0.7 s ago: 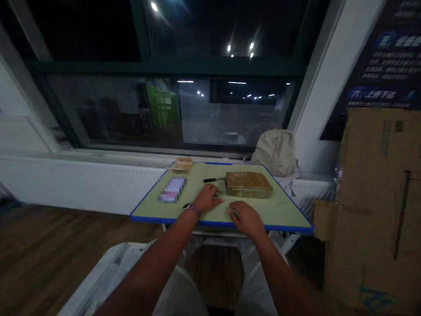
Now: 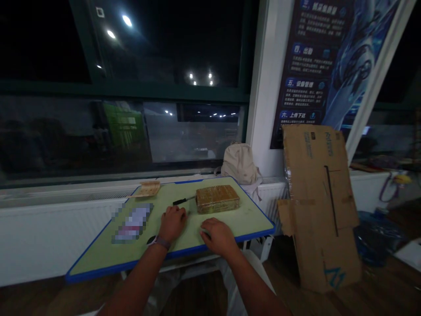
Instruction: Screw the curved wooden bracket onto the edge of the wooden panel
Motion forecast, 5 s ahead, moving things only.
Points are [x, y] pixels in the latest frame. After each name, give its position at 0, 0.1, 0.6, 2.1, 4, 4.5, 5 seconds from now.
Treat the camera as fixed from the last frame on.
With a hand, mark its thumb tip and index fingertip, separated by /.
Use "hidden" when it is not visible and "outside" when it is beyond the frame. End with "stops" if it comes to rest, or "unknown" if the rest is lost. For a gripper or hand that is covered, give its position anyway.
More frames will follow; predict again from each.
tape-wrapped brown wooden panel: [218, 198] [218, 198] [218, 198] [210, 199] [210, 199] [205, 200] hidden
curved wooden bracket: [149, 189] [149, 189] [149, 189] [149, 189] [156, 187] [184, 189] [213, 191]
left hand: [187, 217]/[184, 210] [186, 216]/[183, 208] [191, 220]/[190, 211] [195, 211]/[193, 205] [159, 193]/[158, 186] unknown
right hand: [202, 234]/[200, 231] [202, 234]/[201, 231] [201, 235]/[200, 230] [225, 195]/[228, 191] [224, 194]/[224, 190] [220, 194]/[222, 191] unknown

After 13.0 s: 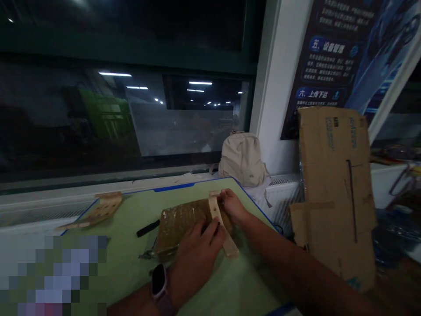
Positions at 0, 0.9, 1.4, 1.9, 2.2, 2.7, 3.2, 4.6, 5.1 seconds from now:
curved wooden bracket: [219, 221] [218, 215] [216, 213] [226, 227] [227, 228] [231, 233] [230, 232] [236, 230] [236, 228]
small dark screw: hidden hidden hidden [226, 195] [226, 197] [225, 206] [224, 215] hidden hidden
left hand: [208, 243]/[224, 230] [213, 228]/[218, 229] [209, 220]/[221, 216] [217, 240]/[231, 231] [218, 242]/[230, 226] [224, 246]/[230, 228] [224, 248]/[230, 225] [236, 269]/[246, 254] [241, 278]/[253, 260]
right hand: [219, 185]/[221, 194] [220, 186]/[224, 194] [222, 183]/[227, 189] [225, 184]/[230, 191] [223, 191]/[230, 195] [219, 209]/[223, 213] [219, 210]/[225, 210] [226, 209]/[229, 205] [223, 211]/[226, 206]

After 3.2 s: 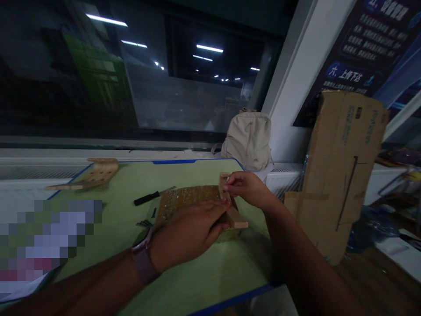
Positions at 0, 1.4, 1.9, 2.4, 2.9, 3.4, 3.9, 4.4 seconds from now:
curved wooden bracket: [232, 211] [240, 210] [241, 208] [241, 206] [236, 205] [231, 203] [233, 204] [236, 209]
left hand: [224, 225]/[233, 205] [239, 247]/[250, 235] [243, 257]/[258, 241] [244, 258]/[254, 243] [243, 233]/[240, 216] [233, 224]/[238, 219] [237, 220]/[240, 215] [235, 221]/[235, 218]
right hand: [222, 189]/[228, 190] [230, 188]/[232, 185] [227, 190]/[229, 186] [227, 189]/[230, 186] [224, 189]/[225, 186] [222, 188]/[230, 178] [223, 191]/[221, 191] [224, 190]/[226, 192]

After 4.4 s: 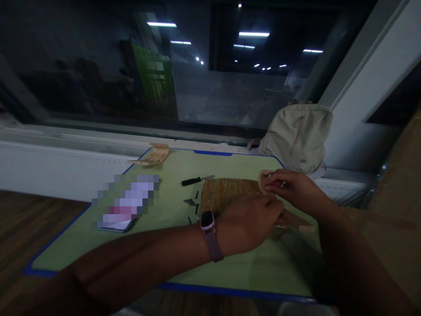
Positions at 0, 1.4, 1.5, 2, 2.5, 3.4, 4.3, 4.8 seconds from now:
curved wooden bracket: [280, 209] [279, 212] [279, 212] [280, 212] [281, 212] [282, 214] [285, 210] [285, 216]
left hand: [277, 221]/[277, 217] [268, 221]/[277, 211] [268, 220]/[277, 211] [269, 220]/[277, 205] [275, 227]/[281, 216] [275, 221]/[277, 219] [284, 221]/[288, 200] unknown
right hand: [266, 187]/[267, 190] [265, 186]/[263, 191] [264, 187]/[262, 192] [266, 188]/[263, 193] [264, 188]/[265, 195] [267, 189]/[269, 194] [246, 173]/[248, 174] [190, 182]/[187, 182]

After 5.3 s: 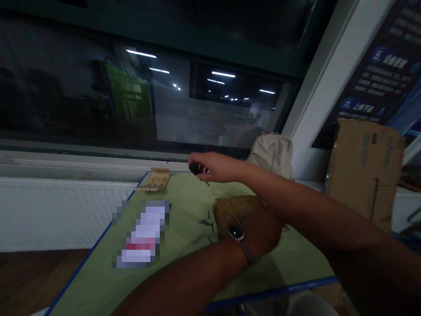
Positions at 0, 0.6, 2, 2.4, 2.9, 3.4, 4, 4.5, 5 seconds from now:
curved wooden bracket: [284, 226] [276, 217] stops
black-handled screwdriver: [198, 172] [284, 174] [278, 184] [280, 184] [282, 186] [284, 186] [282, 186] [279, 185] [277, 184]
left hand: [289, 234]/[284, 222] [275, 224]/[277, 220] [275, 225]/[276, 220] [274, 225]/[275, 220] [275, 224]/[275, 220] [275, 226]/[275, 220] [279, 235]/[277, 222] [276, 244]/[275, 221] [277, 238]/[278, 219]
right hand: [201, 178]/[191, 173] [289, 169]/[289, 159] [279, 179]/[283, 170] [285, 182]/[284, 171] [279, 182]/[278, 171] [288, 178]/[281, 170] [285, 179]/[281, 171] [279, 180]/[278, 170] [282, 178]/[281, 170]

